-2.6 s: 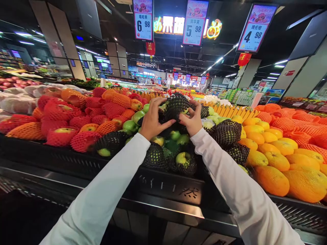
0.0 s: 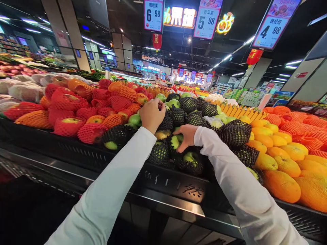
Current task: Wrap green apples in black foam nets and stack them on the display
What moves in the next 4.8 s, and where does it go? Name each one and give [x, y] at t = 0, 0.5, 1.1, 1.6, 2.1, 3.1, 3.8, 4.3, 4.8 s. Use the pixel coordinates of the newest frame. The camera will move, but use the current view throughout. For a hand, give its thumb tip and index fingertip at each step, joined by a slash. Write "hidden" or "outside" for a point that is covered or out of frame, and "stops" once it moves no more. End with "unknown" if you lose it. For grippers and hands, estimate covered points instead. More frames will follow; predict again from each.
empty black foam net: hidden hidden hidden hidden hidden [161, 114] [128, 111] [124, 116] [124, 116]
black foam net sleeve: hidden hidden hidden [174, 117] [180, 105] [185, 110] [186, 109] [187, 109] [193, 101]
left hand: [163, 105]/[163, 108] [165, 104]/[164, 108] [164, 104]/[158, 109] [165, 104]/[166, 103] [175, 107]/[174, 102] [167, 122]/[158, 108] [137, 119]/[118, 101] [156, 113]/[151, 103] [152, 116]/[149, 100]
right hand: [177, 153]/[173, 136] [174, 155]/[172, 135] [173, 144]/[171, 134] [181, 113]/[184, 115] [184, 108]/[186, 110] [197, 102]/[202, 109] [199, 102]/[203, 108] [199, 103]/[204, 104] [195, 105]/[204, 96]

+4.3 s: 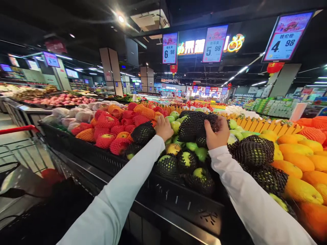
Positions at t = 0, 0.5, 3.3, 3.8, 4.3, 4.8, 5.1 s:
black foam net sleeve: [195, 126] [201, 119] [186, 136] [190, 132] [193, 129] [195, 128] [189, 134]
green apple: hidden hidden [182, 138] [188, 133] [190, 131] [192, 130] [188, 134]
right hand: [206, 121]/[212, 121] [203, 123]/[212, 114] [186, 136]/[189, 125] [196, 124]/[194, 127] [200, 122]/[197, 124] [205, 120]/[199, 122] [191, 128]/[199, 127]

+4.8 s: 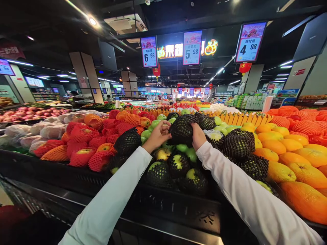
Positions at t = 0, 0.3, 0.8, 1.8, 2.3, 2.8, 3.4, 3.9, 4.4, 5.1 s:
black foam net sleeve: [182, 129] [177, 136] [173, 131] [154, 119] [150, 128] [149, 131] [147, 133] stops
green apple: [180, 131] [176, 136] [171, 131] [152, 119] [149, 128] [149, 132] stops
black foam net sleeve: hidden hidden hidden hidden hidden hidden hidden outside [143, 156] [182, 131]
left hand: [176, 137]/[170, 127] [174, 144]/[179, 121] [172, 141]/[170, 120] [156, 128]/[147, 113] [154, 129]/[142, 126] [155, 134]/[145, 127] [23, 238]/[24, 235] outside [133, 161]/[135, 151] [169, 132]/[170, 134]
right hand: [191, 120]/[186, 123] [178, 130]/[186, 128] [182, 124]/[186, 130] [183, 128]/[188, 121] [182, 129]/[187, 121] [180, 132]/[182, 127] [177, 135]/[177, 133] [176, 137]/[177, 136] [175, 131]/[175, 135] [190, 120]/[193, 121]

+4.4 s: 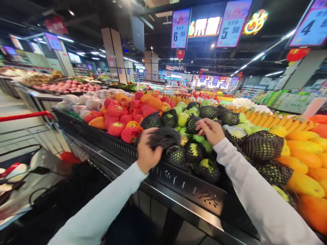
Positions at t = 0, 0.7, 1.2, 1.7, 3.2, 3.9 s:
black foam net sleeve: [165, 139] [203, 123] [209, 119] [212, 110] [216, 121] [203, 104]
yellowish apple in thin plastic wrap: [183, 140] [183, 140] [186, 139] hidden [189, 117] [181, 108]
left hand: [158, 141]/[160, 133] [190, 121]/[190, 124] [185, 144]/[183, 139] unknown
right hand: [198, 121]/[196, 125] [216, 113]/[218, 115] [224, 111]/[222, 113] [221, 112]/[227, 116] [215, 113]/[221, 113] [184, 148]/[183, 146]

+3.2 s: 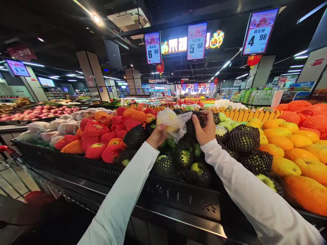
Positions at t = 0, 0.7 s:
black foam net sleeve: [197, 122] [181, 110]
yellowish apple in thin plastic wrap: [171, 124] [161, 116]
left hand: [167, 120]/[172, 115] [157, 112]/[161, 109]
right hand: [193, 116]/[199, 115] [172, 156]/[172, 153]

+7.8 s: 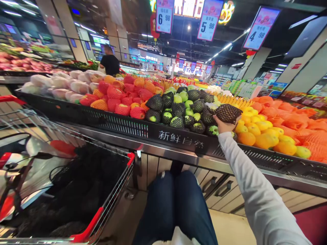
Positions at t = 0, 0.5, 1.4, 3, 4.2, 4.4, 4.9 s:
black foam net sleeve: [228, 114] [194, 96] [182, 95] [173, 104] stops
black foam net sleeve: hidden hidden hidden hidden [81, 147] [104, 120] [205, 94]
right hand: [213, 116]/[235, 110] [193, 105]/[195, 89] [192, 112]/[195, 97] [195, 109]/[196, 99] [194, 109]/[195, 99] [195, 107]/[198, 97] [203, 96]/[202, 94]

